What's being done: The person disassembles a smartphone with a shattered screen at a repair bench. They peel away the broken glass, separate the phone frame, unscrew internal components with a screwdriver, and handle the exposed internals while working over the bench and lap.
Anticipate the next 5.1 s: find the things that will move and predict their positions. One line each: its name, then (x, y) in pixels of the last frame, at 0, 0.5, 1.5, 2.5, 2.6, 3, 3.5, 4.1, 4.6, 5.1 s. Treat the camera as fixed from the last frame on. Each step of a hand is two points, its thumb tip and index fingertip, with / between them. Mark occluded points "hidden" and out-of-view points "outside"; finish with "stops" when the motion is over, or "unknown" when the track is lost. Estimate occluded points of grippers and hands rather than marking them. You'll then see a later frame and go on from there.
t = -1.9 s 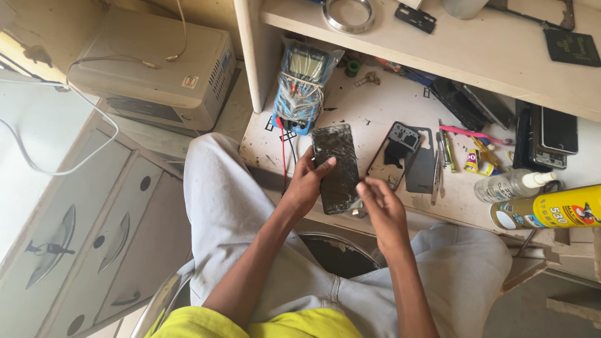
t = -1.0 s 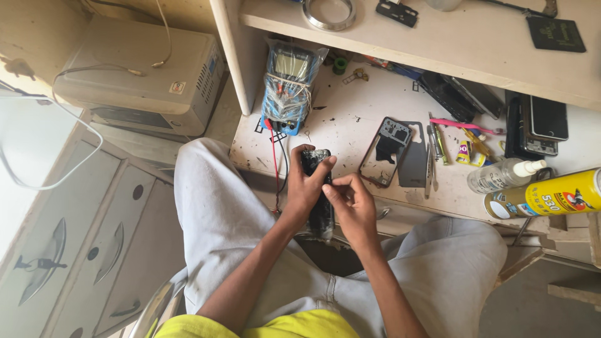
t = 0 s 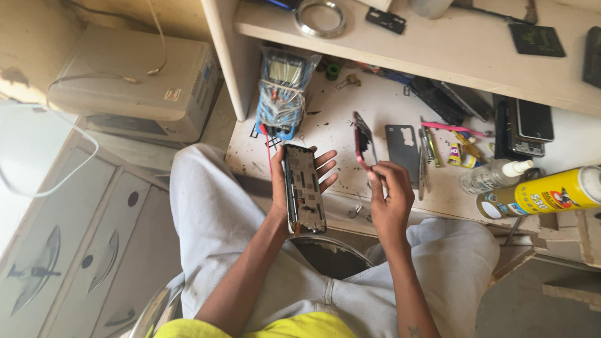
shattered phone screen: (304, 190) (301, 191) (307, 189) (332, 193) (332, 195) (334, 194) (336, 193) (334, 189) (316, 178) (310, 176)
pink-edged phone frame: (364, 144) (307, 170) (309, 183) (334, 186) (333, 187) (336, 188) (336, 188) (336, 187) (324, 171) (314, 170)
left hand: (277, 149)/(314, 150) (271, 146)/(309, 148) (292, 142)/(304, 140) (326, 163)/(327, 155) (328, 164)/(329, 156) (328, 164)/(333, 156) (327, 166)/(332, 157) (319, 158)/(325, 149) (307, 151)/(300, 139) (294, 141)/(294, 136)
right hand: (371, 174)/(374, 168) (325, 213)/(324, 203) (308, 218)/(318, 189) (344, 166)/(344, 155) (347, 168)/(346, 157) (356, 171)/(354, 163) (358, 173)/(355, 161) (348, 178)/(345, 166) (331, 192)/(335, 176) (330, 192)/(333, 180)

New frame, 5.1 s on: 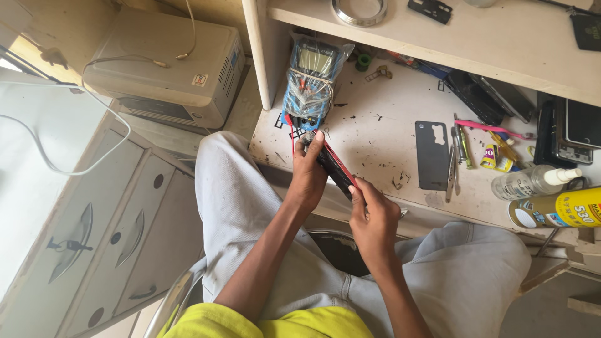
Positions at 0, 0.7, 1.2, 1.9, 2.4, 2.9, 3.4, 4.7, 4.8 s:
shattered phone screen: (332, 169) (327, 181) hidden hidden hidden hidden hidden (313, 163) (313, 159)
pink-edged phone frame: (337, 163) (334, 178) (341, 174) (342, 183) (340, 182) (339, 181) (333, 173) (337, 163) (342, 158)
left hand: (318, 133)/(318, 127) (306, 136)/(328, 128) (302, 128)/(320, 118) (329, 135)/(352, 141) (323, 133)/(346, 142) (321, 132)/(344, 141) (307, 127)/(329, 135) (288, 121)/(313, 110) (288, 122)/(310, 109)
right hand: (353, 187)/(356, 175) (362, 195)/(357, 194) (369, 192)/(363, 184) (363, 193)/(360, 187) (362, 194)/(356, 188) (361, 198)/(352, 189) (369, 203)/(361, 193) (377, 194)/(366, 186) (379, 193)/(367, 182)

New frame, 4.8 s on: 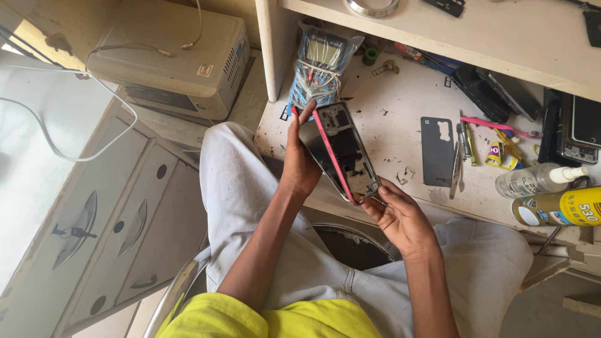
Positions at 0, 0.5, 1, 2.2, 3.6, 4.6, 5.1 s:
shattered phone screen: (317, 153) (342, 156) (353, 143) stops
pink-edged phone frame: (346, 153) (402, 136) (385, 135) (390, 174) (383, 177) (380, 175) (375, 185)
left hand: (293, 115)/(315, 102) (338, 114)/(336, 102) (370, 134)/(370, 139) (372, 183)/(377, 171) (367, 180)/(369, 172) (360, 174)/(366, 164) (362, 186)/(367, 175)
right hand: (382, 189)/(370, 177) (415, 183)/(409, 167) (399, 181)/(394, 163) (403, 180)/(411, 165) (402, 182)/(404, 177) (389, 186)/(394, 174) (384, 191)/(390, 183)

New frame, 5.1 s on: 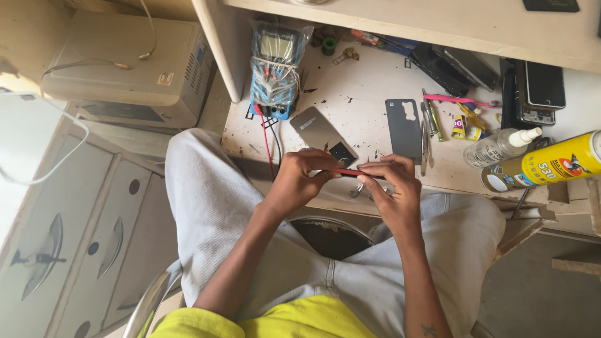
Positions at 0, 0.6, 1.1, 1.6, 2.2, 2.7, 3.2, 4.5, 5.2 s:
shattered phone screen: (322, 137) (322, 137) (322, 137) (322, 137) (322, 137) (322, 137) (322, 137) (354, 168) (338, 195)
pink-edged phone frame: (349, 173) (344, 167) (359, 172) (358, 168) (354, 167) (329, 177) (330, 174) (294, 156) (316, 177)
left hand: (336, 175)/(340, 164) (332, 168)/(335, 159) (331, 158)/(326, 133) (351, 171)/(347, 160) (343, 174)/(345, 165) (342, 180)/(343, 174) (345, 179)/(342, 168) (281, 123)/(312, 114) (317, 156)/(347, 171)
right hand: (359, 178)/(363, 169) (363, 174)/(367, 164) (379, 164)/(375, 163) (376, 161)/(367, 154) (369, 170)/(373, 161) (363, 175)/(356, 169) (365, 168)/(357, 164) (406, 153)/(390, 151) (385, 179)/(372, 180)

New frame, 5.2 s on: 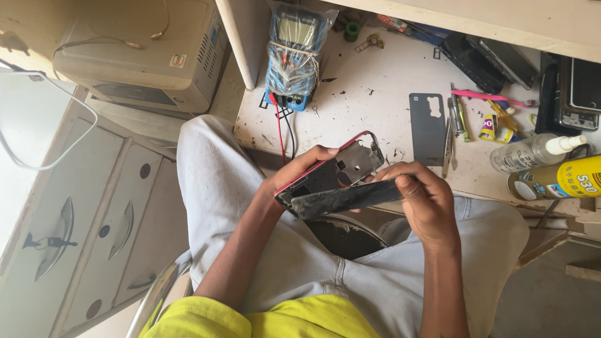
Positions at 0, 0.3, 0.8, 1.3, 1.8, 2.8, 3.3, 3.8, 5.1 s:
shattered phone screen: (353, 196) (365, 191) (347, 190) (349, 191) (345, 191) (337, 186) (344, 188) (350, 186) (330, 166)
pink-edged phone frame: (330, 172) (330, 172) (334, 171) (342, 174) (341, 178) (336, 178) (343, 181) (349, 179) (330, 153)
left hand: (332, 150)/(362, 167) (335, 151)/(362, 174) (343, 154)/(372, 177) (355, 155)/(384, 180) (356, 154)/(384, 184) (348, 155)/(380, 174) (349, 163)/(357, 182) (342, 186)/(349, 183) (318, 136)/(347, 143)
right hand: (402, 180)/(389, 180) (423, 176)/(409, 172) (404, 162)/(393, 162) (401, 152)/(397, 150) (388, 154)/(388, 153) (387, 159)/(372, 155) (393, 160)/(381, 157) (383, 172)/(376, 157) (362, 167)/(366, 148)

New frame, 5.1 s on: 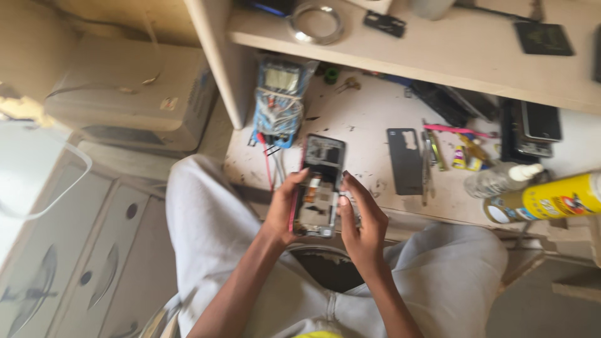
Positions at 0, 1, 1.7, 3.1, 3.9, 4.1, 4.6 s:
pink-edged phone frame: (317, 186) (313, 183) (314, 166) (330, 179) hidden hidden hidden
red phone back cover with grey inner side: (405, 161) (427, 142) (332, 185) (335, 186) (334, 189) (331, 189) (329, 189)
left hand: (305, 170)/(332, 175) (299, 166)/(330, 170) (311, 167)/(337, 173) (318, 171)/(344, 179) (334, 186)/(344, 182) (324, 188)/(338, 177) (324, 176)/(329, 168)
right hand: (348, 198)/(351, 180) (426, 156)/(431, 155) (343, 208)/(345, 183) (316, 210)/(337, 181) (327, 207)/(339, 179) (351, 198)/(353, 188) (343, 212)/(336, 204)

